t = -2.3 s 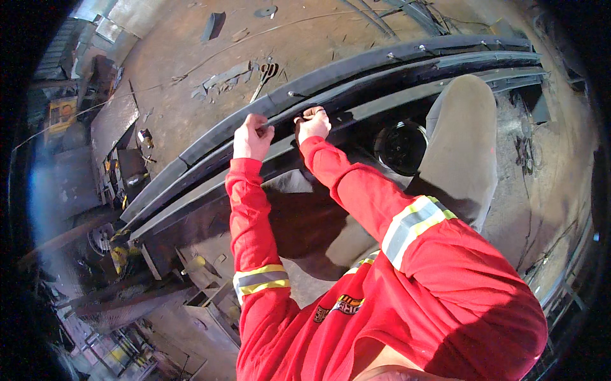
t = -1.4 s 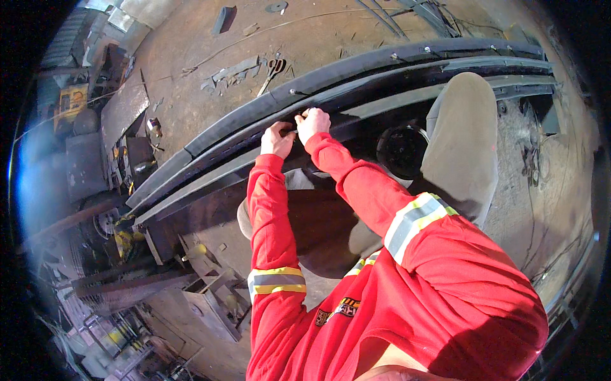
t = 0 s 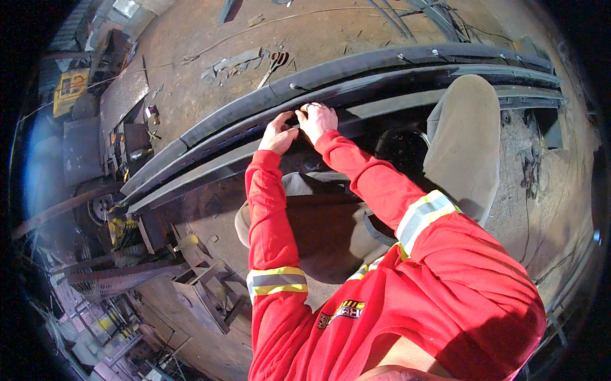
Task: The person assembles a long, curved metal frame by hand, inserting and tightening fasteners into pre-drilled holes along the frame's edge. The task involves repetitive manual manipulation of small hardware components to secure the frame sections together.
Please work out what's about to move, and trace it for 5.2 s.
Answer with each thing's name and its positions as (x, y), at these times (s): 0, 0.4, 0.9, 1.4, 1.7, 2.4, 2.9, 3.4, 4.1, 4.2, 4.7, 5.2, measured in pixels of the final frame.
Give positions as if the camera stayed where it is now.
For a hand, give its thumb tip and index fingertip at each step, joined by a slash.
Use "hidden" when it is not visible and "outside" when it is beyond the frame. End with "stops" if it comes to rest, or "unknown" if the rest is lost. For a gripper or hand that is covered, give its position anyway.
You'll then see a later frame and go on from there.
left hand: (295, 131)/(293, 113) (294, 133)/(295, 114) (294, 134)/(297, 115) (293, 136)/(294, 116) (293, 134)/(294, 115) (294, 133)/(294, 112) (293, 128)/(293, 112) (291, 127)/(290, 112) (288, 124)/(290, 111) (296, 125)/(300, 116) (295, 120)/(300, 113) (298, 125)/(301, 124)
right hand: (298, 112)/(303, 111) (296, 113)/(303, 111) (296, 113)/(303, 112) (295, 114)/(302, 114) (296, 113)/(303, 115) (302, 116)/(303, 113) (303, 123)/(302, 116) (303, 118)/(302, 110) (303, 121)/(302, 112) (304, 120)/(303, 111) (304, 122)/(302, 112) (303, 130)/(304, 119)

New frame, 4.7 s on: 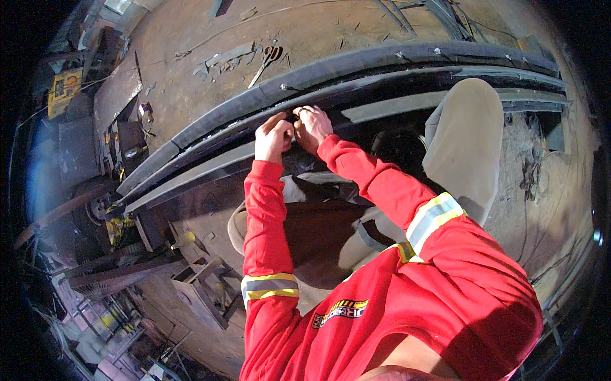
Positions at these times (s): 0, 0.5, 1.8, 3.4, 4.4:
left hand: (286, 123)/(291, 115) (290, 127)/(293, 126) (253, 79)/(246, 79) (222, 100)/(215, 110) (257, 133)/(253, 137)
right hand: (297, 123)/(295, 112) (296, 131)/(297, 119) (294, 134)/(294, 124) (254, 72)/(260, 76) (227, 112)/(233, 112)

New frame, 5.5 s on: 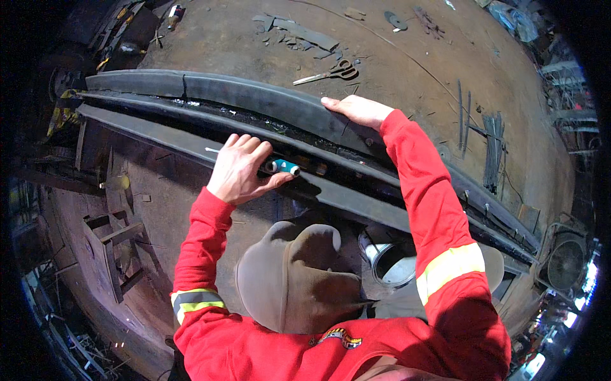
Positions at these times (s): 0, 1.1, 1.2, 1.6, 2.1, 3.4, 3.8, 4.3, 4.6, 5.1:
small black socket tool: hidden hidden hidden (434, 124) hidden (444, 211) stops
left hand: (285, 176)/(265, 155) (236, 195)/(238, 192) (233, 193)/(235, 188) (221, 166)/(214, 152) (462, 248)/(459, 240) (444, 218)/(429, 209) stops
right hand: (324, 100)/(331, 119) (369, 116)/(370, 112) (362, 111)/(361, 108) (440, 128)/(444, 113) (470, 239)/(471, 235) (439, 223)/(448, 224) (438, 222)/(446, 222) (442, 223)/(445, 219) (441, 219)/(440, 216) (438, 221)/(446, 217)

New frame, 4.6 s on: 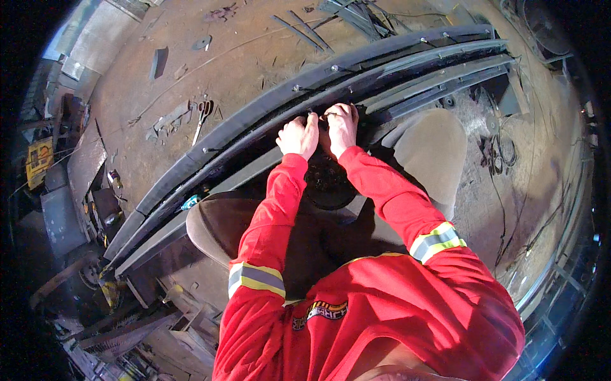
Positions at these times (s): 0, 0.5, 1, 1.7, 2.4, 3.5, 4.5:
small black socket tool: (311, 114) (313, 115) (312, 115) (313, 115) (319, 112) hidden (223, 173)
left hand: (312, 114)/(305, 124) (318, 117)/(305, 125) (316, 117)/(307, 127) (314, 116)/(306, 126) (318, 115)/(306, 125) (211, 183)/(200, 188) (222, 173)/(227, 179)
right hand: (323, 121)/(323, 119) (323, 125)/(327, 115) (323, 123)/(322, 119) (318, 121)/(323, 120) (326, 117)/(328, 115) (302, 124)/(321, 113) (230, 175)/(230, 173)

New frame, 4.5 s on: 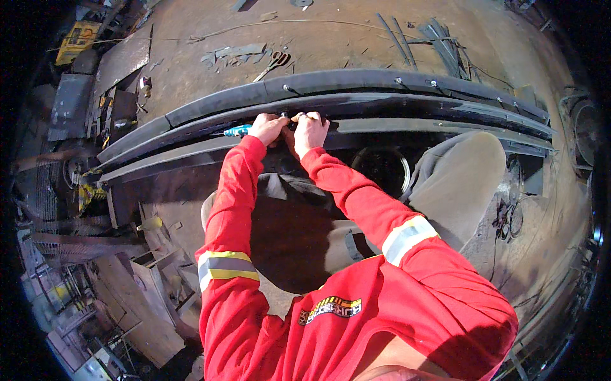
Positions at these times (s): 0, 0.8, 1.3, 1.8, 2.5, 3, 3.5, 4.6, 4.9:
left hand: (287, 118)/(286, 126) (287, 114)/(279, 121) stops

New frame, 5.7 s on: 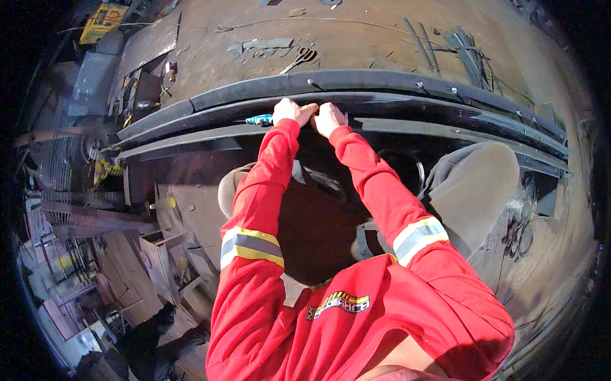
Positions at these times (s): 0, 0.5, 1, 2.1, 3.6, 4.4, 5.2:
small black socket tool: hidden (311, 117) (426, 125) (422, 119) (418, 117) (410, 116) (412, 116)
yellow and black screwdriver: hidden hidden hidden (262, 125) (384, 114) hidden hidden
left hand: (314, 106)/(296, 113) (278, 122)/(277, 109) (280, 120)/(286, 107) (257, 127)/(250, 125) (383, 117)/(374, 102) (461, 131)/(464, 127) (481, 129)/(481, 125)
right hand: (310, 117)/(320, 114) (309, 124)/(323, 123) (419, 128)/(431, 129) (416, 119)/(424, 117) (415, 123)/(422, 118) (410, 125)/(416, 122) (410, 123)/(415, 125)

